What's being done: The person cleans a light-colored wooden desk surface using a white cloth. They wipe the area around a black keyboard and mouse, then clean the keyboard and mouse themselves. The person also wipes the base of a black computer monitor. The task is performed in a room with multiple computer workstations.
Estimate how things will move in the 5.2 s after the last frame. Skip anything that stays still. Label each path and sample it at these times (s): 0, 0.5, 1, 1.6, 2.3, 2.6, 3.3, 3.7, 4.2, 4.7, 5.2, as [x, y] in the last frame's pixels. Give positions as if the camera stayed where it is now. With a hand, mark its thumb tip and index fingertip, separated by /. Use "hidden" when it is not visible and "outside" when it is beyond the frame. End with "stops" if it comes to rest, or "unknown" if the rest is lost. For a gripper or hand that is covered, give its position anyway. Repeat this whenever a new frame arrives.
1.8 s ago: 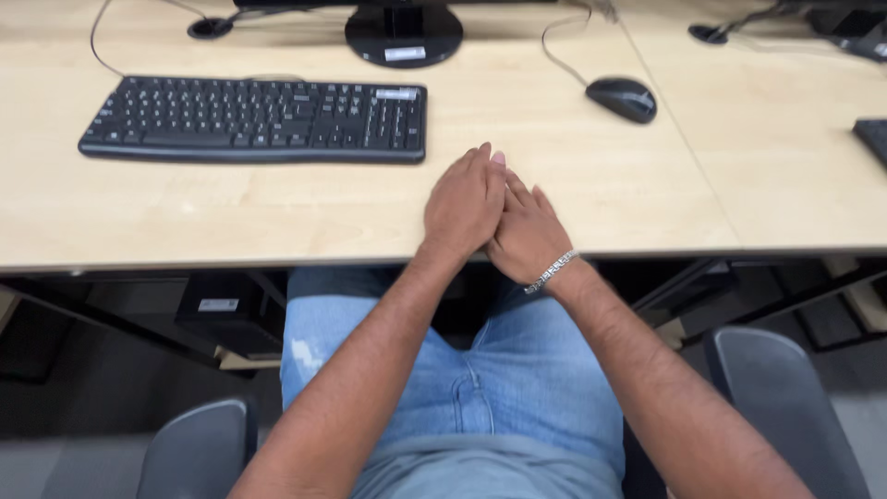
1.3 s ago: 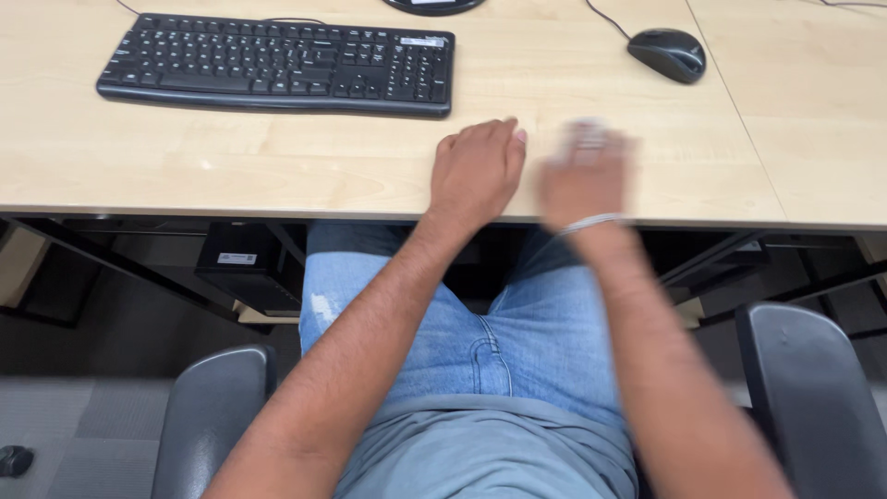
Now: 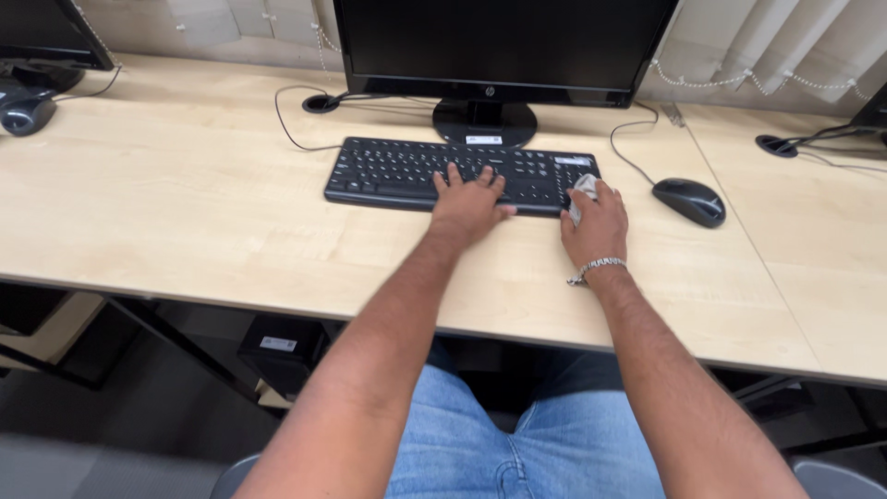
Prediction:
white cloth: [582, 195] [589, 191] [600, 187] [568, 195] [525, 206] [349, 183] [525, 221] [429, 194] [471, 213] [582, 249] [332, 199]
black keyboard with curved edge: [464, 177] [468, 175] [496, 162] [506, 148] stops
left hand: [515, 213]/[499, 175] [371, 158]/[340, 168] [430, 189]/[393, 157] [446, 172]/[447, 169] [552, 233]/[542, 200] [348, 197]/[345, 178] [534, 237]/[533, 226] [464, 208]/[440, 184] [486, 234]/[483, 215] [620, 284]/[604, 256] [373, 207]/[349, 185]
right hand: [564, 216]/[571, 192] [537, 221]/[578, 185] [567, 212]/[592, 181] [445, 223]/[441, 201] [553, 194]/[548, 194] [546, 197]/[548, 198] [582, 198]/[574, 196] [567, 200]/[566, 204] [571, 208]/[571, 206] [647, 191]/[623, 187] [558, 205]/[564, 201]

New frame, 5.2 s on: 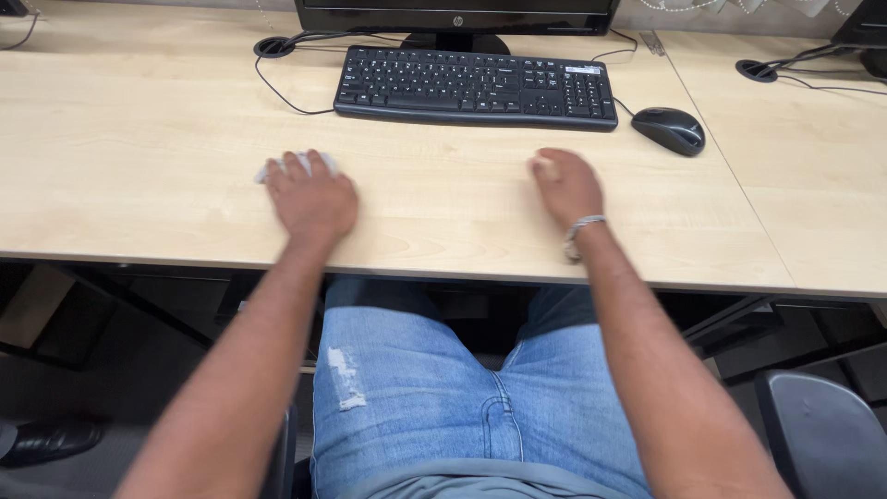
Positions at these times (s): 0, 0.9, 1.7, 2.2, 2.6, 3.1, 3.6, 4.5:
white cloth: [297, 166] [478, 166] [368, 147] [348, 128] [347, 132] [331, 139] hidden hidden
black keyboard with curved edge: [475, 87] [475, 87] [477, 107] [463, 142] [459, 145] [462, 169] [461, 175] [461, 187]
left hand: [342, 173]/[314, 150] [493, 189]/[493, 169] [381, 170]/[372, 126] [356, 147]/[349, 116] [351, 151]/[343, 124] [344, 157]/[325, 137] [301, 134]/[294, 152] outside
right hand: [536, 161]/[543, 157] [506, 182]/[518, 164] [446, 170]/[463, 133] [439, 191]/[463, 162] [574, 156]/[606, 141] [596, 170]/[621, 172] [463, 171]/[490, 140] [446, 169]/[466, 151]

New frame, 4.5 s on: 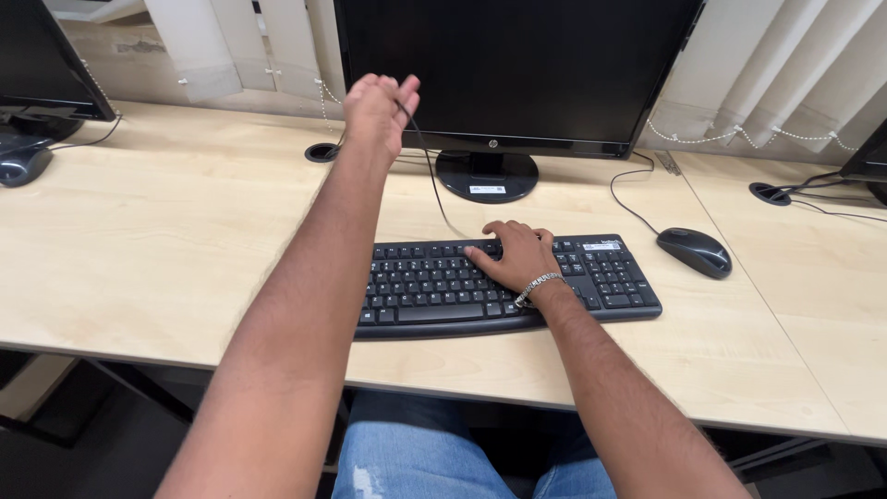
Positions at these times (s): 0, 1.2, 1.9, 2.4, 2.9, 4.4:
left hand: [395, 84]/[374, 73] [427, 206]/[423, 181] [486, 209]/[493, 167] [501, 251]/[476, 230] [497, 246]/[476, 232] [505, 252]/[482, 234]
right hand: [469, 252]/[487, 233] [474, 245]/[490, 233] [507, 236]/[528, 235] [517, 237]/[527, 227] [524, 240]/[529, 239] [669, 271]/[690, 251]

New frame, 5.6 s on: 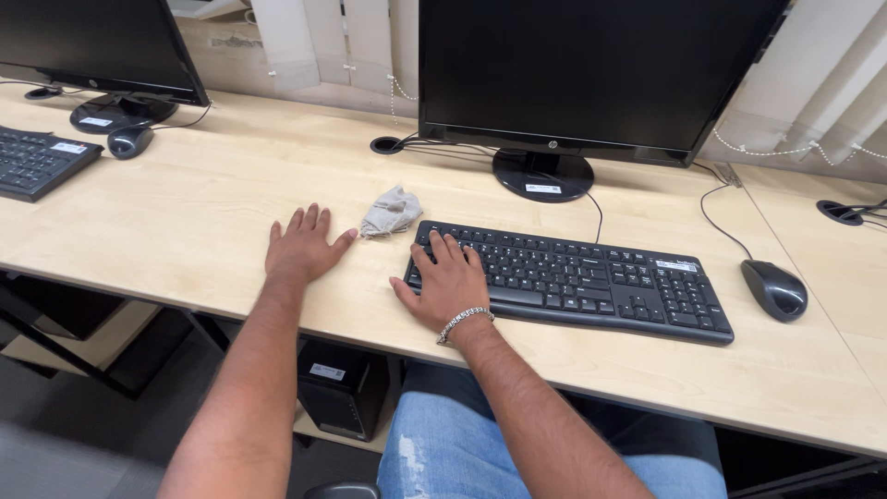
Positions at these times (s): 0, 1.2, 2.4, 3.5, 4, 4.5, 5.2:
white cloth: [391, 212] [391, 212] [391, 212] [413, 209] [422, 207] [431, 214] [438, 212]
left hand: [353, 233]/[326, 209] [373, 238]/[370, 213] [382, 241]/[383, 221] [279, 201]/[280, 180] [265, 187]/[275, 177] [260, 194]/[266, 175] [259, 196]/[266, 179]
right hand: [394, 282]/[418, 245] [414, 279]/[427, 244] [425, 275]/[439, 236] [405, 257]/[440, 225] [418, 253]/[453, 222] [432, 263]/[465, 230] [438, 257]/[475, 227]

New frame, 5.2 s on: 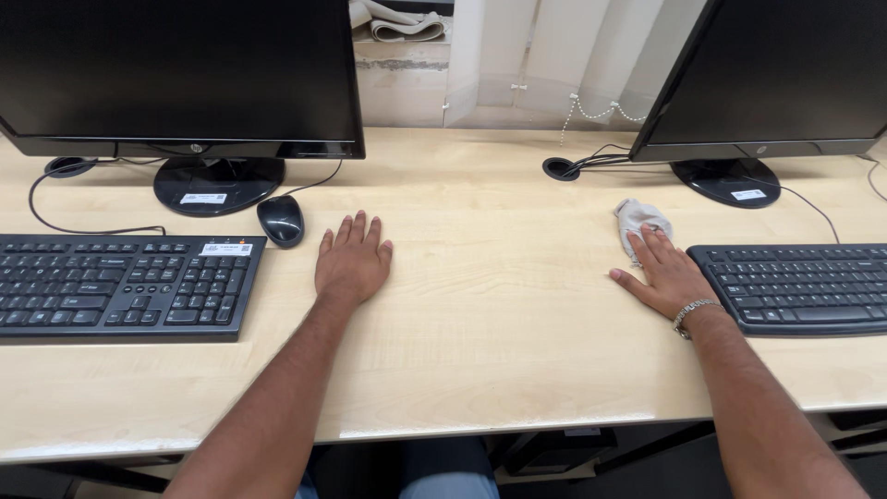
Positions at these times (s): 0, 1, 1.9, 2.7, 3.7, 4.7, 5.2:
white cloth: [643, 229] [573, 207] [550, 165] [566, 197] [613, 178] [484, 173] [494, 192]
left hand: [387, 243]/[375, 218] [468, 230]/[459, 218] [454, 200]/[455, 196] [502, 197]/[475, 180] [515, 195]/[508, 192] [478, 178]/[468, 159] [482, 199]/[472, 181]
right hand: [616, 274]/[635, 233] [554, 234]/[566, 208] [531, 181]/[550, 168] [561, 226]/[567, 204] [608, 200]/[613, 184] [486, 200]/[489, 185] [498, 221]/[497, 204]

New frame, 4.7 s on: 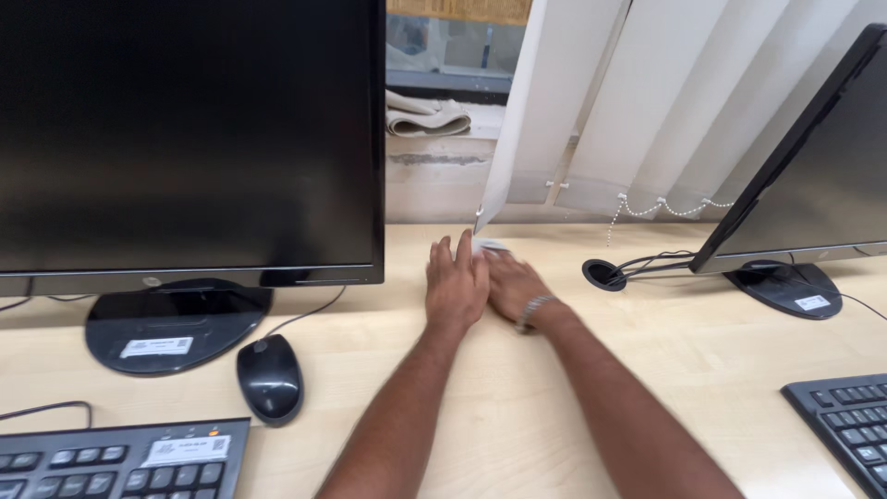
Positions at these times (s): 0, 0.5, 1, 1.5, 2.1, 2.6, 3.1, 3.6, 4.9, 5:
white cloth: [486, 248] [503, 272] [638, 284] [654, 321] [649, 339] [580, 372] [603, 376] [763, 397] [422, 369] [449, 377]
left hand: [480, 255]/[464, 230] [493, 287]/[474, 260] [514, 320]/[486, 290] [515, 338]/[491, 301] [539, 384]/[514, 333] [562, 421]/[520, 364] [547, 407]/[518, 364] [546, 413]/[520, 372] [485, 400]/[462, 349] [511, 413]/[499, 357]
right hand: [485, 275]/[484, 254] [506, 303]/[499, 280] [602, 299]/[615, 284] [639, 337]/[650, 319] [642, 362]/[639, 325] [576, 415]/[573, 372] [557, 403]/[583, 358] [723, 405]/[743, 376] [497, 391]/[486, 360] [515, 382]/[495, 348]

